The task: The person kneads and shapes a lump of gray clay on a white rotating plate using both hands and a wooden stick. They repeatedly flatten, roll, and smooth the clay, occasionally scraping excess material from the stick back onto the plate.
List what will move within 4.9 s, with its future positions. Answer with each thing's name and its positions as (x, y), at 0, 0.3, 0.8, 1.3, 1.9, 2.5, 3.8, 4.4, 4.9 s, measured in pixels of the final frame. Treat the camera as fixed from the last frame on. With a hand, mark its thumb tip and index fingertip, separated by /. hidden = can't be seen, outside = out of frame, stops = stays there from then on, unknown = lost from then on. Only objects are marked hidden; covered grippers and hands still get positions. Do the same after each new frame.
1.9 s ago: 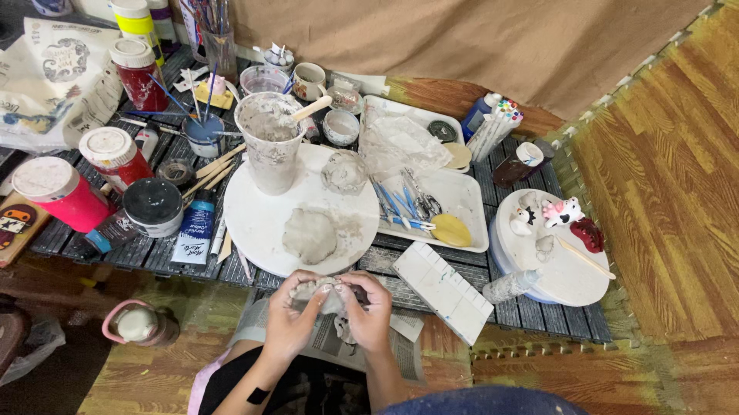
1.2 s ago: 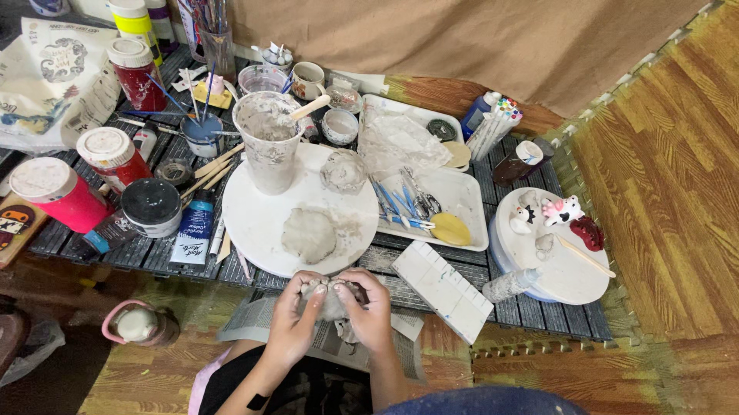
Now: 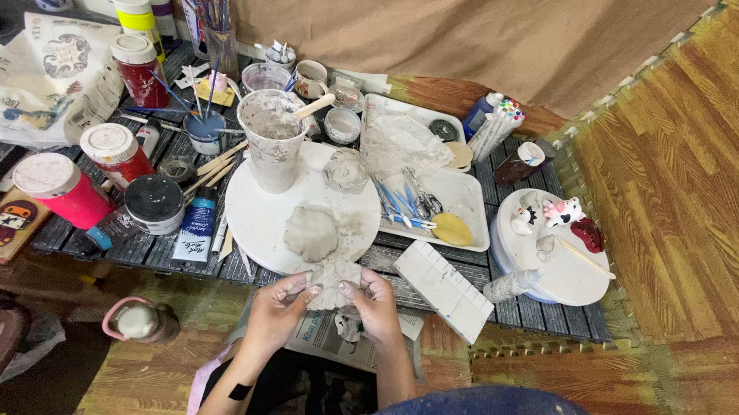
flattened gray clay piece: (333, 284) (331, 283) (266, 244) (226, 192) stops
clay-smeared plastic cup: (274, 141) (274, 141) (274, 141) (264, 150) (307, 258) (286, 279) (286, 282) (300, 267) (258, 242)
clay-coated wooden stick: (309, 110) (309, 110) (309, 110) (309, 110) (355, 259) (350, 288) (330, 263) (340, 290) (321, 280)
left hand: (317, 292)/(320, 276) (313, 295)/(314, 275) (257, 231)/(250, 226) (291, 190)/(249, 139) (307, 250)/(297, 200) (283, 300)/(282, 227) (277, 284)/(279, 230) (269, 255)/(294, 236) (242, 232)/(254, 210)
right hand: (344, 286)/(341, 277) (343, 285)/(342, 273) (341, 278)/(337, 267) (356, 265)/(348, 254) (370, 276)/(370, 262) (393, 307)/(390, 293) (360, 283)/(341, 268) (333, 291)/(328, 286) (342, 288)/(331, 286)

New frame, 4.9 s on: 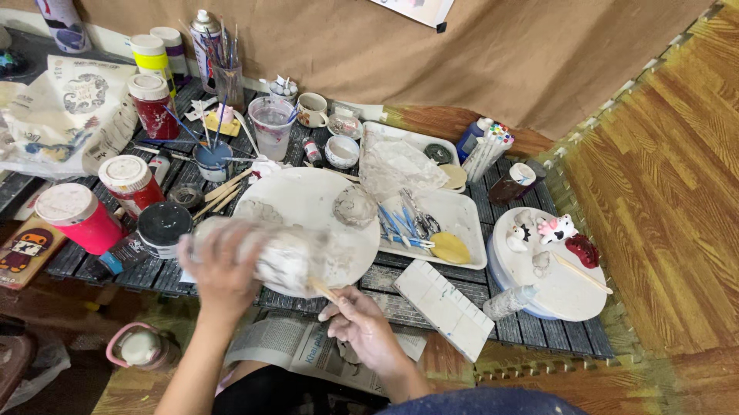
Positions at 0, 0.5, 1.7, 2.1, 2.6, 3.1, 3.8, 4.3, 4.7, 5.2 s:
clay-smeared plastic cup: (268, 256) (166, 205) (302, 162) stops
clay-coated wooden stick: (326, 292) (348, 269) (370, 270) (347, 281) (346, 289) (328, 298) (315, 308) (301, 312) (342, 273) (345, 277)
wooden sculpting knife: (229, 271) (229, 271) (225, 263) (206, 265) (199, 284) (299, 307) (290, 328) (285, 330) (245, 277) (278, 280)
left hand: (249, 250)/(261, 228) (235, 234)/(163, 194) (224, 280)/(214, 277) (185, 289)/(179, 290) (145, 308)/(148, 301) (278, 297)/(291, 292) (311, 326)/(329, 317) (289, 304)/(305, 303) (234, 293)/(249, 286) (274, 300)/(283, 284)
right hand: (345, 301)/(334, 300) (375, 277)/(366, 276) (374, 298)/(372, 284) (353, 308)/(347, 287) (334, 309)/(330, 313) (311, 324)/(318, 328) (304, 344)/(293, 326) (306, 329)/(294, 334) (346, 280)/(328, 283) (351, 287)/(349, 272)

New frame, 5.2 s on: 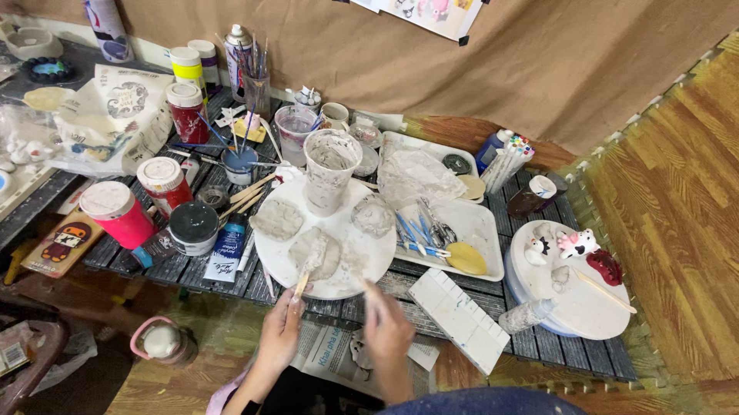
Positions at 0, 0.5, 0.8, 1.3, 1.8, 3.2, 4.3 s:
clay-coated wooden stick: (365, 285) (326, 287) (331, 275) (337, 266) (338, 260) (348, 255) (333, 259)
wooden sculpting knife: (301, 284) (302, 288) (300, 284) (292, 278) (277, 271) (282, 274) (292, 275)
left hand: (298, 303)/(307, 288) (299, 305)/(302, 287) (295, 307)/(297, 285) (282, 304)/(285, 287) (267, 300)/(274, 284) (275, 294)/(275, 276) (288, 295)/(291, 282)
right hand: (371, 295)/(370, 280) (344, 304)/(344, 300) (345, 288)/(345, 287) (346, 276)/(346, 270) (355, 274)/(355, 258) (360, 271)/(361, 259) (345, 269)/(341, 259)

